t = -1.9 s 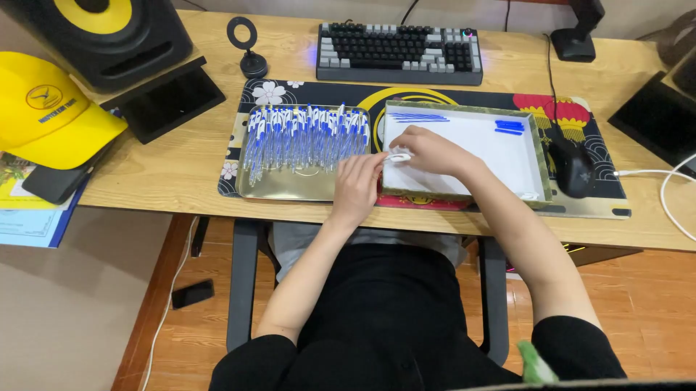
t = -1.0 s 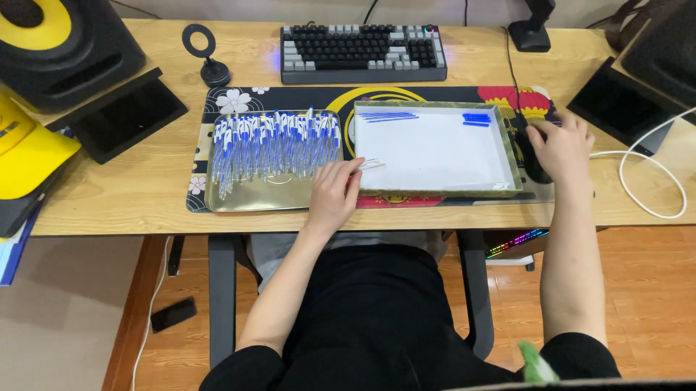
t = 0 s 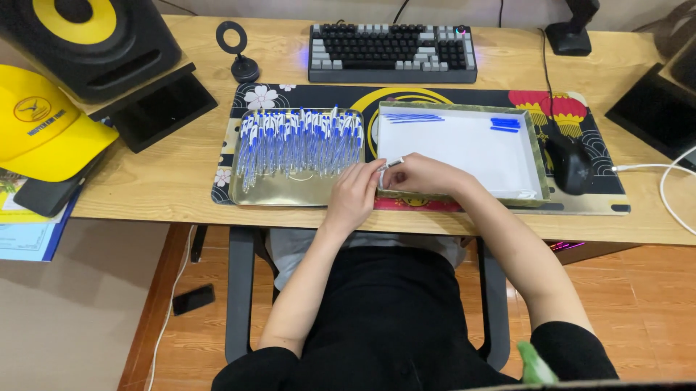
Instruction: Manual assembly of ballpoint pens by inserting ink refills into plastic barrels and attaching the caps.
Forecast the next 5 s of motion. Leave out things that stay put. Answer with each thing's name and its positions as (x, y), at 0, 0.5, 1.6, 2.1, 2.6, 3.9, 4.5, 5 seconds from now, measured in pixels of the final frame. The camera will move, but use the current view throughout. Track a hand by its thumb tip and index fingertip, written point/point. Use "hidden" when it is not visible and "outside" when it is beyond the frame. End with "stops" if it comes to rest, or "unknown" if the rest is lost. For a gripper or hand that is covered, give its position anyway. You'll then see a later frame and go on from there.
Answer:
clear pen barrel with white clip: (386, 165) (385, 165) (386, 166) (386, 165) (389, 159) (387, 150) (374, 150) (380, 168)
thin blue ink refill: hidden hidden hidden hidden hidden hidden (398, 148) (424, 155)
left hand: (379, 173)/(386, 162) (378, 173)/(386, 163) (379, 174)/(386, 165) (379, 174)/(386, 163) (385, 163)/(387, 161) (387, 159)/(390, 147) (382, 155)/(378, 141) (391, 173)/(386, 166)
right hand: (389, 192)/(388, 190) (382, 187)/(386, 178) (378, 189)/(382, 179) (389, 184)/(387, 176) (416, 155)/(410, 151) (417, 119)/(417, 119) (406, 149)/(400, 147) (420, 157)/(418, 152)

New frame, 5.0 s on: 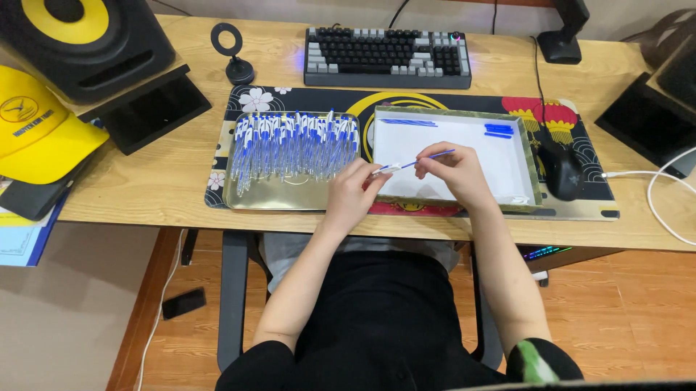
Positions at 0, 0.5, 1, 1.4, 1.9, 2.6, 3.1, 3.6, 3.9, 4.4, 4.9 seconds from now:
clear pen barrel with white clip: (378, 172) (383, 171) (383, 170) (382, 170) (385, 170) (387, 177) (382, 181) (386, 183) (389, 187) (387, 187) (389, 195)
thin blue ink refill: (422, 160) (444, 149) (439, 155) (409, 160) hidden hidden hidden hidden hidden hidden hidden
blue pen plunger cap: hidden hidden hidden hidden hidden (440, 161) (419, 176) (433, 171) (421, 178) (419, 177) (415, 190)
left hand: (389, 177)/(384, 170) (391, 176)/(392, 166) (390, 175)/(392, 166) (387, 174)/(393, 164) (389, 176)/(395, 162) (396, 181)/(400, 168) (394, 184)/(398, 173) (394, 185)/(401, 174) (399, 189)/(406, 177) (398, 188)/(405, 176) (400, 193)/(399, 188)
right hand: (418, 161)/(416, 156) (428, 153)/(424, 150) (420, 159)/(417, 155) (421, 172)/(414, 145) (496, 140)/(495, 132) (446, 157)/(445, 147) (418, 183)/(411, 174) (424, 174)/(419, 171) (413, 181)/(408, 178) (407, 183)/(420, 171) (403, 195)/(406, 188)

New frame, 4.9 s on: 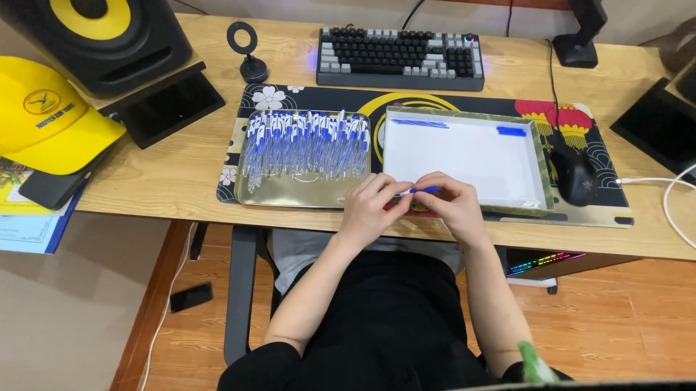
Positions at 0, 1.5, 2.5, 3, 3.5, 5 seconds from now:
blue pen plunger cap: (425, 190) (427, 195) (418, 198) (429, 200) (423, 204) hidden
left hand: (410, 193)/(409, 188) (405, 201)/(406, 191) (393, 200)/(396, 196) (401, 203)/(401, 195) (395, 204)/(398, 199) (329, 133)/(323, 121)
right hand: (414, 195)/(416, 188) (433, 198)/(423, 189) (426, 206)/(419, 199) (440, 197)/(426, 193) (426, 204)/(420, 199) (422, 203)/(410, 200)

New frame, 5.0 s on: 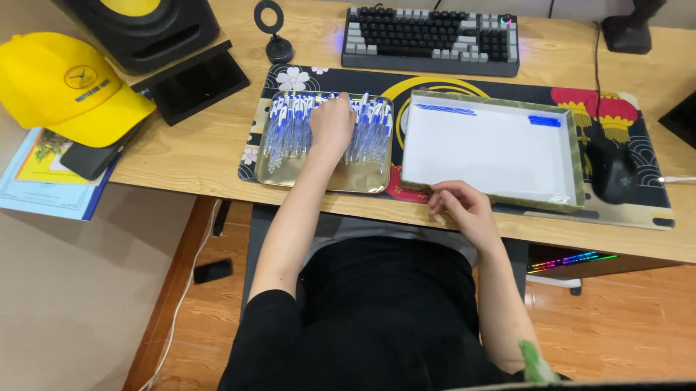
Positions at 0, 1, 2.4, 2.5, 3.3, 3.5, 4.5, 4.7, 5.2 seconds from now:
clear pen barrel with white clip: hidden (535, 194) (513, 167) (488, 166) (381, 144) (391, 144) (401, 153) (419, 171) (431, 174)
left hand: (352, 116)/(346, 104) (443, 196)/(438, 185) (439, 185)/(416, 179) (448, 180)/(435, 169) (376, 161)/(384, 144) (388, 167)/(397, 146) (399, 163)/(413, 147) (420, 178)/(427, 166) (426, 185)/(435, 166)
right hand: (443, 192)/(431, 188) (546, 201)/(540, 196) (526, 180)/(524, 173) (495, 176)/(491, 169) (409, 183)/(408, 174) (408, 179)/(408, 170) (433, 156)/(428, 143) (455, 137)/(457, 123) (450, 156)/(451, 146)

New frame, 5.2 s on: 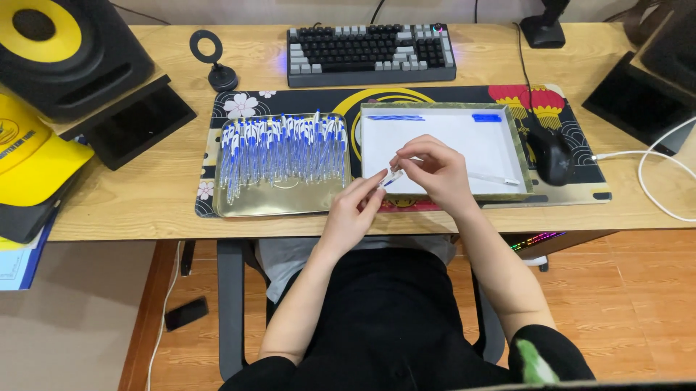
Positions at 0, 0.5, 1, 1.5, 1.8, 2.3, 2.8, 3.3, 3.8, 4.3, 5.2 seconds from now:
clear pen barrel with white clip: (385, 182) (384, 180) (383, 177) (378, 179) (377, 176) (368, 172) (370, 182) (364, 178) (336, 165) (352, 176) (356, 181)
left hand: (382, 194)/(388, 174) (380, 191)/(385, 172) (379, 189)/(385, 170) (376, 190)/(382, 170) (375, 187)/(381, 167) (368, 182)/(371, 171) (372, 192)/(374, 180) (365, 187)/(367, 176) (358, 176)/(349, 160) (366, 182)/(366, 173) (371, 186)/(369, 182)
right hand: (399, 163)/(398, 153) (403, 162)/(399, 156) (404, 160)/(401, 153) (397, 164)/(394, 156) (414, 156)/(408, 141) (489, 125)/(485, 115) (407, 121)/(409, 117) (406, 115)/(404, 114) (403, 169)/(399, 168) (407, 173)/(406, 175) (412, 176)/(408, 175)

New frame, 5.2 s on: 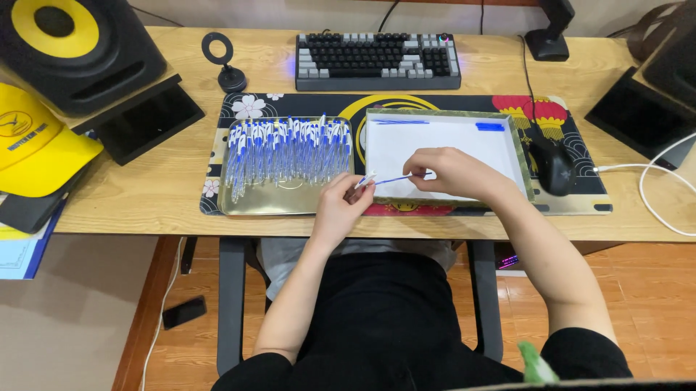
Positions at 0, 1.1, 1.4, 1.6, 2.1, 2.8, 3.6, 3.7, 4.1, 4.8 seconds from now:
thin blue ink refill: (400, 178) (422, 160) (414, 161) (427, 153) (426, 158) hidden hidden hidden hidden hidden
blue pen plunger cap: hidden hidden hidden hidden hidden hidden hidden (478, 128) (425, 149) (394, 174)
left hand: (374, 189)/(373, 185) (375, 187)/(378, 176) (378, 188)/(380, 176) (374, 188)/(379, 176) (376, 185)/(381, 172) (370, 185)/(371, 176) (367, 183)/(370, 171) (365, 184)/(370, 167) (376, 182)/(384, 168) (384, 182)/(384, 174)
right hand: (414, 181)/(411, 180) (431, 158)/(422, 155) (422, 161)/(415, 158) (436, 151)/(427, 148) (436, 155)/(428, 153) (466, 136)/(466, 128) (485, 130)/(484, 123) (485, 136)/(486, 123) (426, 151)/(427, 142) (395, 176)/(396, 168)

